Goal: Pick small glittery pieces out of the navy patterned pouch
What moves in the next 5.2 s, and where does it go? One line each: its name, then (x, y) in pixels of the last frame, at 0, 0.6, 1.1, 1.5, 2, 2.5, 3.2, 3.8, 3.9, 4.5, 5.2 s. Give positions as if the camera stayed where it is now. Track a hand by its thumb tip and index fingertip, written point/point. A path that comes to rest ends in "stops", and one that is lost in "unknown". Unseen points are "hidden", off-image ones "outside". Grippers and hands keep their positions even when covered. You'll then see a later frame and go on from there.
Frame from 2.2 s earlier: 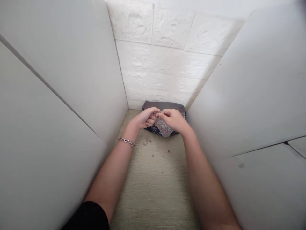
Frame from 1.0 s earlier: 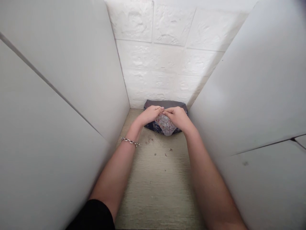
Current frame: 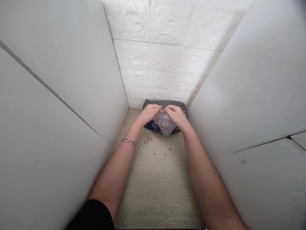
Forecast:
thin clear string with small beads: (163, 110) (164, 106) (164, 105) (165, 105) (163, 104) (164, 104) (163, 105) (163, 105) (163, 106) (165, 106) (166, 104)
left hand: (163, 107)/(161, 113) (160, 109)/(162, 105) (160, 105)/(164, 105) (160, 108)/(163, 102) (161, 104)/(163, 105) (162, 106)/(163, 105) (162, 105)/(163, 106) (164, 103)/(163, 109) (165, 104)/(163, 110) (164, 103)/(162, 111) (160, 106)/(163, 104)
right hand: (166, 111)/(164, 114) (168, 106)/(166, 108) (168, 106)/(166, 107) (168, 106)/(166, 107) (170, 105)/(168, 106) (167, 106)/(166, 107) (166, 107)/(165, 107) (165, 108)/(160, 107) (165, 108)/(162, 109) (168, 109)/(170, 113) (181, 95)/(176, 96)

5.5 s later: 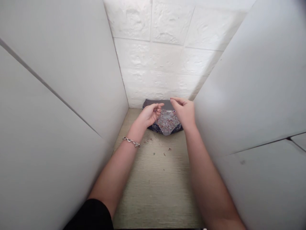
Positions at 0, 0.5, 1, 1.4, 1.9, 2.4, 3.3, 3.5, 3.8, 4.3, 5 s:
right hand: (172, 100)/(170, 98) (169, 104)/(166, 106) (169, 104)/(167, 105) (169, 103)/(169, 105) (169, 103)/(168, 105) (168, 104)/(166, 105) (166, 107)/(164, 107) (167, 106)/(166, 107) (167, 106)/(166, 107) (164, 107)/(161, 106) (166, 107)/(164, 110)

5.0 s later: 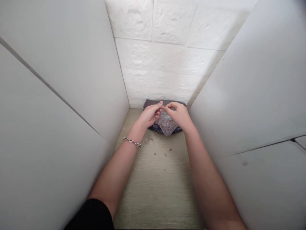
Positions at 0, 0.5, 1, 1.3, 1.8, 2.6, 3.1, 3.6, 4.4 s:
right hand: (167, 107)/(165, 111) (169, 104)/(167, 104) (170, 105)/(168, 105) (169, 104)/(168, 105) (168, 105)/(166, 105) (166, 106)/(164, 107) (164, 108)/(161, 109) (170, 104)/(170, 109) (170, 101)/(168, 101)

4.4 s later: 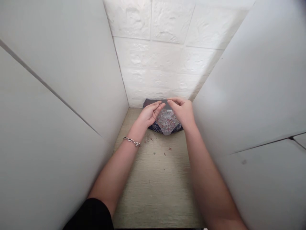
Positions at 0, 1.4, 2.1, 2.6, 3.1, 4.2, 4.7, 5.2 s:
left hand: (159, 105)/(161, 101) (163, 105)/(165, 104) (165, 106)/(167, 105) (164, 107)/(167, 105) (165, 107)/(167, 105) (160, 103)/(164, 103) (156, 101)/(160, 100) (162, 106)/(164, 103)
right hand: (170, 101)/(167, 100) (172, 104)/(172, 108) (171, 105)/(171, 109) (172, 104)/(172, 109) (170, 106)/(170, 110) (172, 105)/(171, 107) (182, 98)/(181, 99) (170, 103)/(167, 103)

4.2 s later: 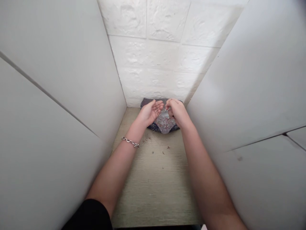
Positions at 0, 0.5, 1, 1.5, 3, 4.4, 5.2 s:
thin clear string with small beads: (165, 105) (165, 99) (164, 101) (163, 103) (163, 103) (164, 101) (165, 97)
right hand: (169, 104)/(169, 106) (179, 97)/(178, 98) (167, 102)/(164, 102) (167, 104)/(165, 104) (166, 105)/(165, 105) (169, 100)/(165, 103) (182, 86)/(176, 87)

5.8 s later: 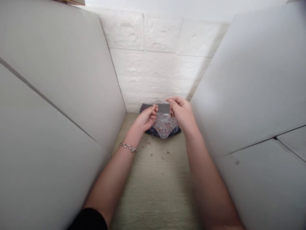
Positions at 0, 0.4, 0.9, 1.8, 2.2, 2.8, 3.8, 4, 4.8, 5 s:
thin clear string with small beads: (160, 105) (160, 107) (159, 107) (158, 108) (158, 108) (159, 108) (160, 109) (159, 109) (165, 108) (167, 108)
left hand: (156, 106)/(157, 107) (157, 107)/(159, 108) (157, 105)/(158, 110) (157, 105)/(158, 111) (157, 105)/(158, 111) (157, 105)/(158, 111) (160, 109)/(160, 111) (160, 108)/(160, 112) (157, 112)/(162, 108) (159, 113)/(163, 109)
right hand: (171, 100)/(165, 101) (165, 108)/(162, 110) (164, 109)/(162, 110) (163, 111)/(161, 112) (163, 110)/(161, 111) (163, 110)/(162, 111) (161, 111)/(160, 113) (161, 111)/(159, 113) (172, 101)/(170, 105) (179, 96)/(173, 99)

